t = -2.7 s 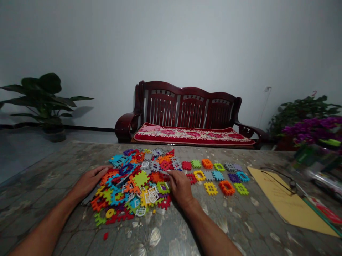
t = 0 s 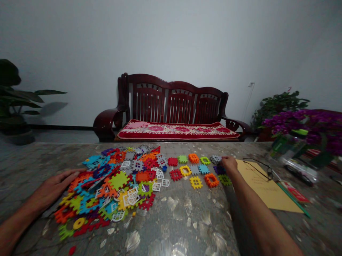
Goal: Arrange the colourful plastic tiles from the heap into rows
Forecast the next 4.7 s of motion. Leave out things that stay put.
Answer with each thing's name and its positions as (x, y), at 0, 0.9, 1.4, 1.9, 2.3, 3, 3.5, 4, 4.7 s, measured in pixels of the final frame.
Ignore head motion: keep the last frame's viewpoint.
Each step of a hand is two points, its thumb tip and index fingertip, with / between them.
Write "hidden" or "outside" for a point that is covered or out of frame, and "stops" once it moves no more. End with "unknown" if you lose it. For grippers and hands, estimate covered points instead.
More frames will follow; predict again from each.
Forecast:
solid orange square tile: (145, 177) (145, 177) (145, 177) (145, 177) (145, 177) (145, 177) (145, 177) (141, 183) (148, 177)
left hand: (81, 171)/(85, 174) (82, 171)/(85, 175) (82, 171)/(84, 174) (66, 162)/(78, 162) (93, 148)/(99, 149) (108, 152)/(116, 151) (88, 171)/(96, 168) (75, 162)/(85, 162) (85, 165)/(87, 164)
right hand: (221, 160)/(219, 157) (220, 158)/(219, 157) (226, 162)/(221, 157) (199, 148)/(196, 145) (153, 148)/(153, 144) (153, 156)/(148, 158) (157, 175)/(150, 170) (142, 188)/(139, 179) (156, 176)/(149, 165)

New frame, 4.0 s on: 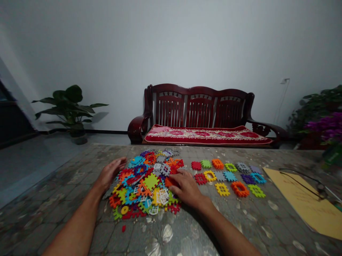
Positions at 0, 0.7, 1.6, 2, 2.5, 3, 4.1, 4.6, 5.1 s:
solid orange square tile: (170, 182) (176, 177) (186, 181) (197, 175) (201, 172) (209, 168) (206, 166) (198, 156) (195, 157)
right hand: (171, 187)/(167, 178) (182, 176)/(176, 166) (186, 192)/(186, 173) (196, 183)/(197, 168) (200, 176)/(202, 167) (208, 173)/(211, 165) (206, 168)/(208, 165) (195, 156)/(201, 156) (197, 155)/(199, 155)

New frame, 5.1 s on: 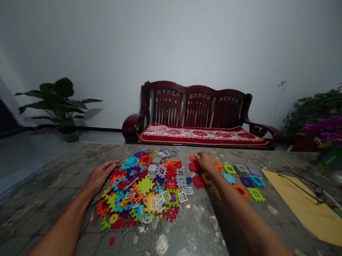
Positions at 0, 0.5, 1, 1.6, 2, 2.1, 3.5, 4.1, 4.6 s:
red lattice tile: hidden hidden hidden hidden (170, 173) (170, 173) (180, 178) (206, 164) (199, 180)
right hand: (195, 156)/(197, 156) (194, 160)/(193, 156) (195, 172)/(190, 162) (186, 172)/(179, 161) (174, 175)/(168, 169) (174, 175)/(168, 170) (186, 185)/(181, 171) (206, 169)/(206, 158) (205, 185)/(201, 170)

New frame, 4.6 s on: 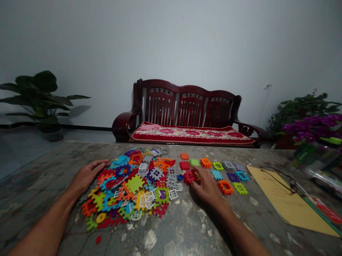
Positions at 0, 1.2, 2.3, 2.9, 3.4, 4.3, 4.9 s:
right hand: (194, 181)/(191, 167) (191, 183)/(189, 168) (190, 184)/(182, 167) (190, 185)/(182, 167) (193, 182)/(185, 165) (204, 172)/(199, 166) (212, 193)/(204, 190)

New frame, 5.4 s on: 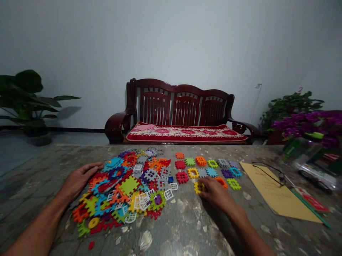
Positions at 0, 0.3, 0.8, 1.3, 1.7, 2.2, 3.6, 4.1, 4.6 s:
lime green frame tile: (158, 200) (158, 200) (158, 200) (158, 200) (158, 200) (159, 193) (179, 194) (178, 198) (175, 198)
right hand: (203, 195)/(197, 183) (198, 195)/(195, 181) (199, 194)/(195, 177) (199, 189)/(193, 182) (153, 221)/(152, 189) (159, 199)/(152, 196) (184, 201)/(173, 187) (182, 209)/(177, 191) (180, 205)/(176, 189)

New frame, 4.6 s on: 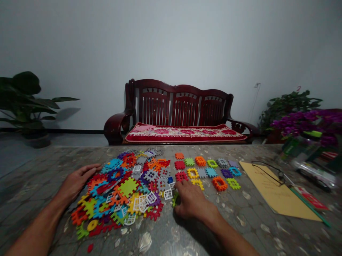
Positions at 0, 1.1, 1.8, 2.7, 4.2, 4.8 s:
lime green frame tile: (175, 199) (211, 163) stops
right hand: (180, 206)/(176, 190) (218, 169)/(207, 157) (217, 167)/(206, 158) (223, 168)/(215, 160) (236, 182)/(232, 179) (235, 173)/(237, 169)

